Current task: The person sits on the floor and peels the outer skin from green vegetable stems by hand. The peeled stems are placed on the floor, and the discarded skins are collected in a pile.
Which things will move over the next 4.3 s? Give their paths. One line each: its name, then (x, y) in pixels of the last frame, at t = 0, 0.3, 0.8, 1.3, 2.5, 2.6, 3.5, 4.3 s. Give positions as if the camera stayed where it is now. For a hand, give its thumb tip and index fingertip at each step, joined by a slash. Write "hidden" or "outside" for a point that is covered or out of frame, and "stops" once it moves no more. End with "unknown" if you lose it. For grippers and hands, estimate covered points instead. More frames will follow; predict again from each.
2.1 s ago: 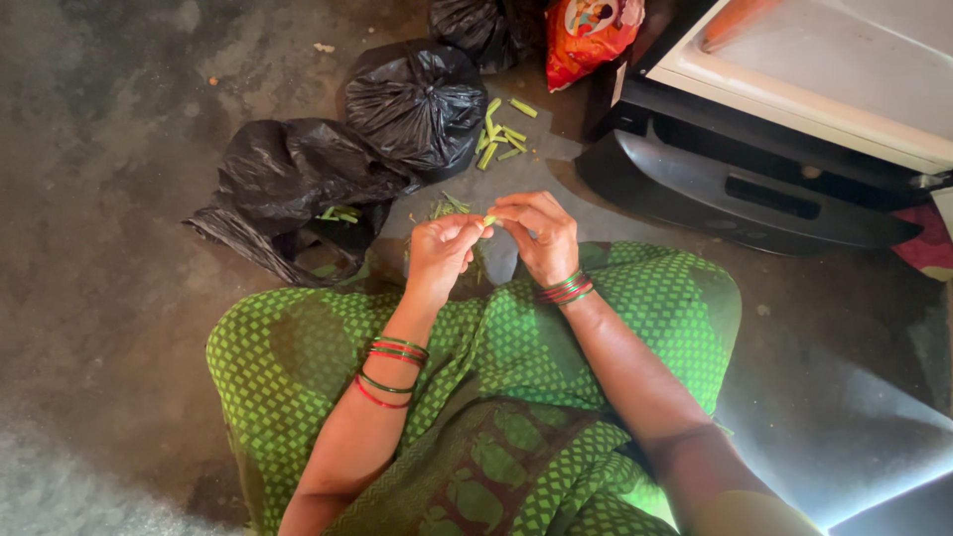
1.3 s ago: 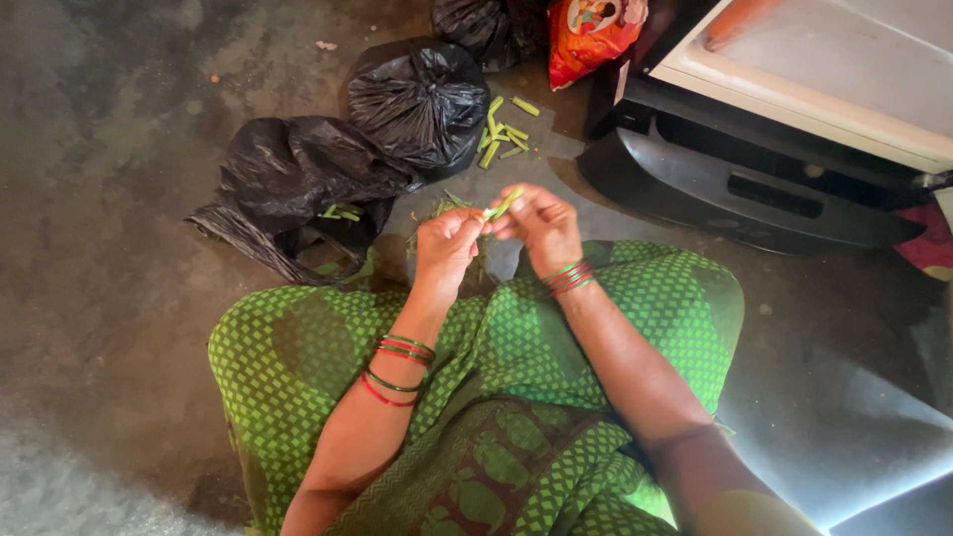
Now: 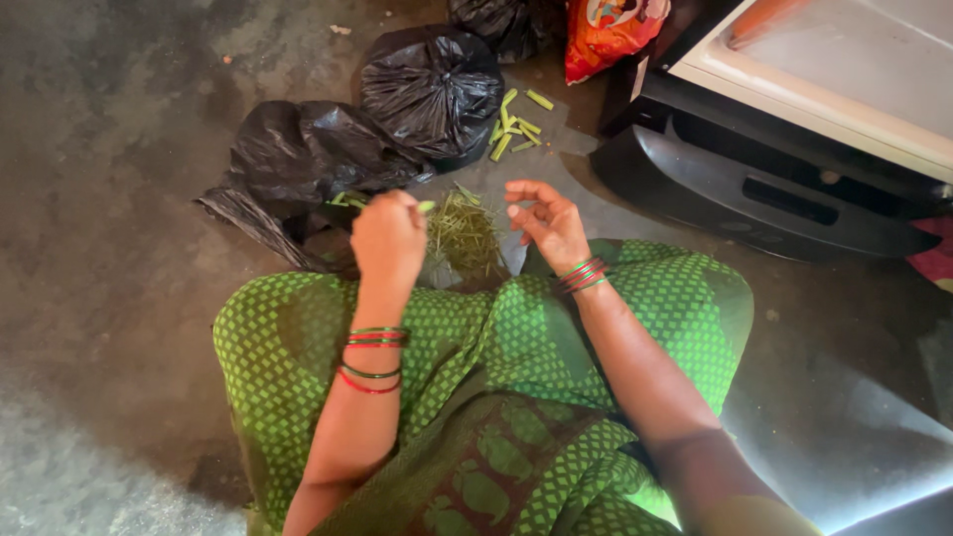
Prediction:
short green vegetable stem: (424, 207) (364, 198) hidden hidden hidden hidden hidden hidden
short green vegetable stem: hidden hidden hidden hidden (504, 213) (500, 217) (546, 174) (503, 210)
left hand: (415, 209)/(410, 210) (357, 196)/(356, 197) (443, 204)/(433, 189) (479, 219)/(469, 206) (492, 220)/(495, 216) (490, 223)/(492, 220) (492, 208)/(494, 208) (493, 216)/(498, 215)
right hand: (512, 212)/(511, 187) (514, 212)/(511, 189) (547, 154)/(547, 137) (509, 161)/(500, 150) (506, 219)/(505, 201) (504, 223)/(502, 203) (550, 183)/(552, 157) (511, 214)/(507, 200)

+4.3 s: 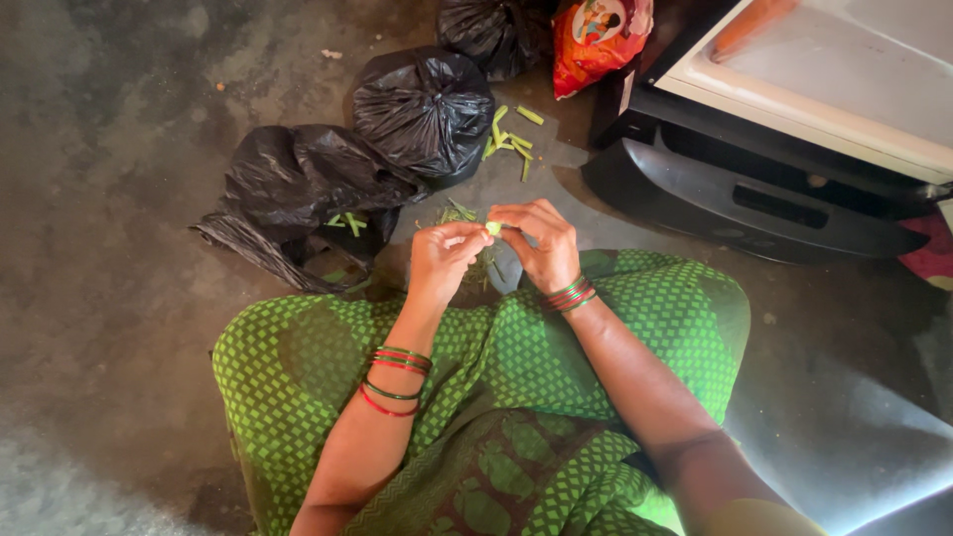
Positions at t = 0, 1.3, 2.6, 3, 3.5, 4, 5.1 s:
short green vegetable stem: (493, 228) (537, 190) (499, 216) (500, 220) (519, 210) (515, 207) (500, 215)
left hand: (484, 234)/(489, 232) (484, 234)/(485, 233) (497, 246)/(489, 237) (489, 240)/(484, 235) (463, 223)/(458, 218) (482, 229)/(475, 225) (496, 245)/(493, 236)
right hand: (501, 232)/(497, 218) (542, 193)/(535, 173) (504, 227)/(495, 199) (505, 233)/(491, 197) (519, 222)/(511, 189) (525, 215)/(513, 180) (507, 227)/(500, 195)

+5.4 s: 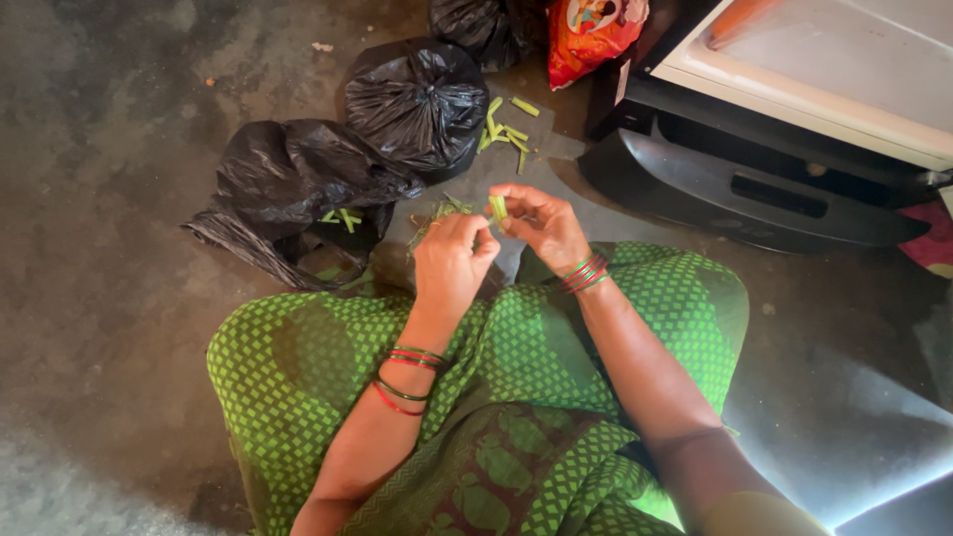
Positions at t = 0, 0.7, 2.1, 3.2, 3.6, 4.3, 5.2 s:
left hand: (488, 235)/(481, 229) (480, 219)/(474, 216) (490, 233)/(485, 229) (477, 220)/(466, 219) (496, 230)/(491, 220) (497, 236)/(485, 229) (470, 221)/(472, 209)
right hand: (502, 224)/(495, 191) (508, 220)/(508, 184) (504, 226)/(495, 187) (516, 213)/(510, 173) (510, 220)/(498, 185) (501, 228)/(493, 187) (509, 220)/(509, 178)

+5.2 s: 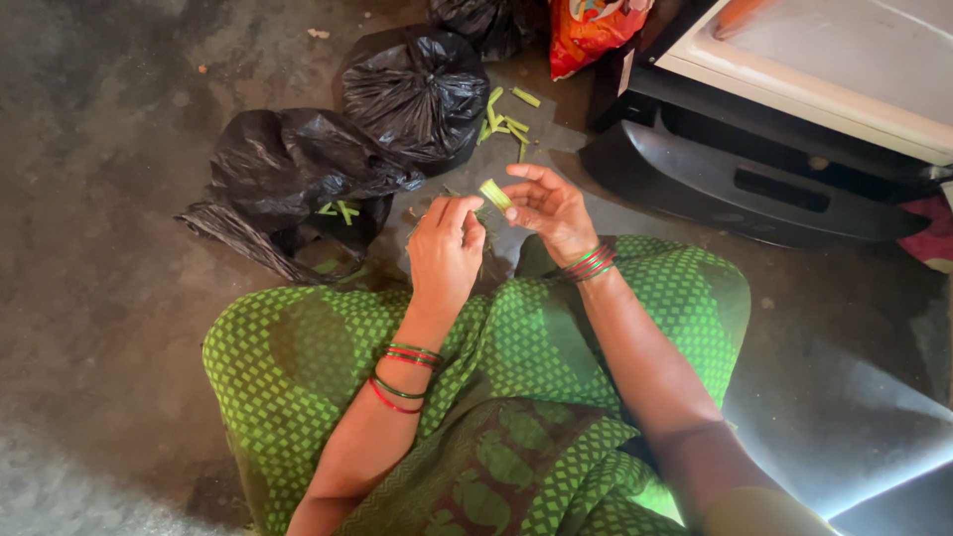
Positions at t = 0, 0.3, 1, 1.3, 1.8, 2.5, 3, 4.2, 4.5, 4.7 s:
short green vegetable stem: (496, 195) (493, 204) (364, 217) (335, 197) hidden hidden hidden hidden hidden hidden
left hand: (471, 215)/(473, 203) (474, 224)/(484, 189) (358, 217)/(353, 207) (334, 205)/(311, 174) (417, 187)/(416, 175) (464, 284)/(457, 281) (466, 293)/(461, 292) (461, 255)/(456, 245) (471, 263)/(460, 236) (484, 270)/(464, 258)
right hand: (510, 214)/(510, 171) (503, 224)/(506, 177) (508, 210)/(509, 176) (511, 205)/(513, 171) (748, 533)/(771, 512) outside outside (486, 238)/(462, 233) (487, 237)/(469, 238) (496, 213)/(483, 210)

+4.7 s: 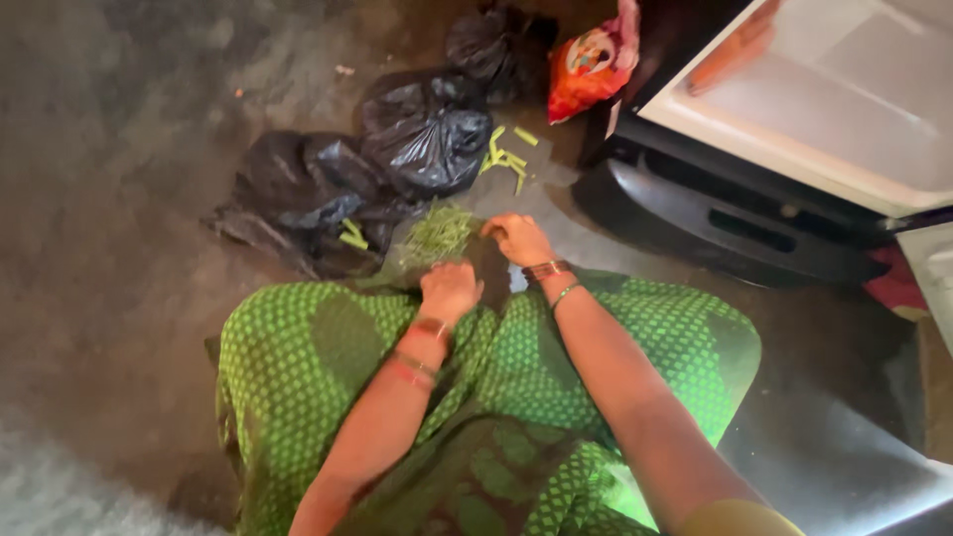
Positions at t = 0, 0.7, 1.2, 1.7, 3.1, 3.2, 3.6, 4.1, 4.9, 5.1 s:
bunch of cut green stems: (506, 153) (498, 169) (499, 204) (496, 222) (515, 207) stops
short green vegetable stem: hidden hidden hidden hidden (483, 245) (482, 247) (484, 245) (501, 225) (492, 231) (485, 235)
left hand: (484, 285)/(465, 273) (489, 279)/(478, 262) (484, 287)/(476, 271) (473, 252)/(476, 246) (477, 248)/(478, 248) (474, 251)/(473, 253) (477, 245)/(482, 252) (474, 243)/(482, 245) (478, 239)/(479, 231) (480, 240)/(480, 236)
right hand: (498, 232)/(486, 229) (485, 190)/(495, 144) (497, 215)/(493, 200) (504, 234)/(503, 210) (490, 253)/(487, 241) (490, 254)/(487, 242) (487, 248)/(484, 239) (513, 225)/(507, 215) (497, 234)/(488, 224) (490, 238)/(482, 227)

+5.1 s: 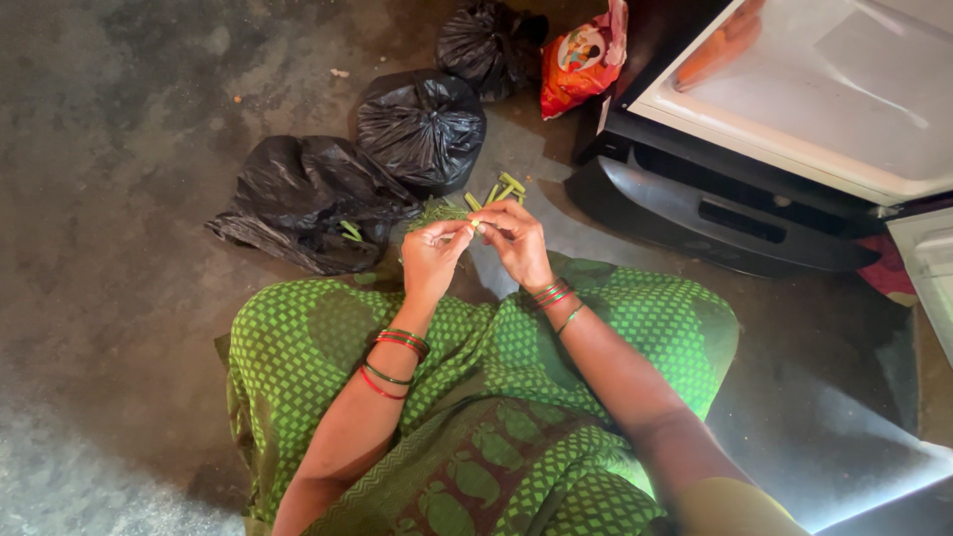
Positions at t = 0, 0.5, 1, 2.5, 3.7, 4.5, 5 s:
short green vegetable stem: (475, 223) (471, 228) (504, 200) hidden hidden hidden hidden
left hand: (469, 229)/(470, 224) (465, 231)/(467, 231) (450, 228)/(450, 226) (463, 261)/(455, 257) (448, 221)/(441, 210) (446, 220)/(448, 215) (439, 233)/(445, 232)
right hand: (479, 226)/(472, 216) (474, 234)/(470, 222) (511, 200)/(503, 189) (483, 204)/(482, 199) (458, 224)/(449, 207) (456, 221)/(449, 205) (464, 224)/(453, 214)

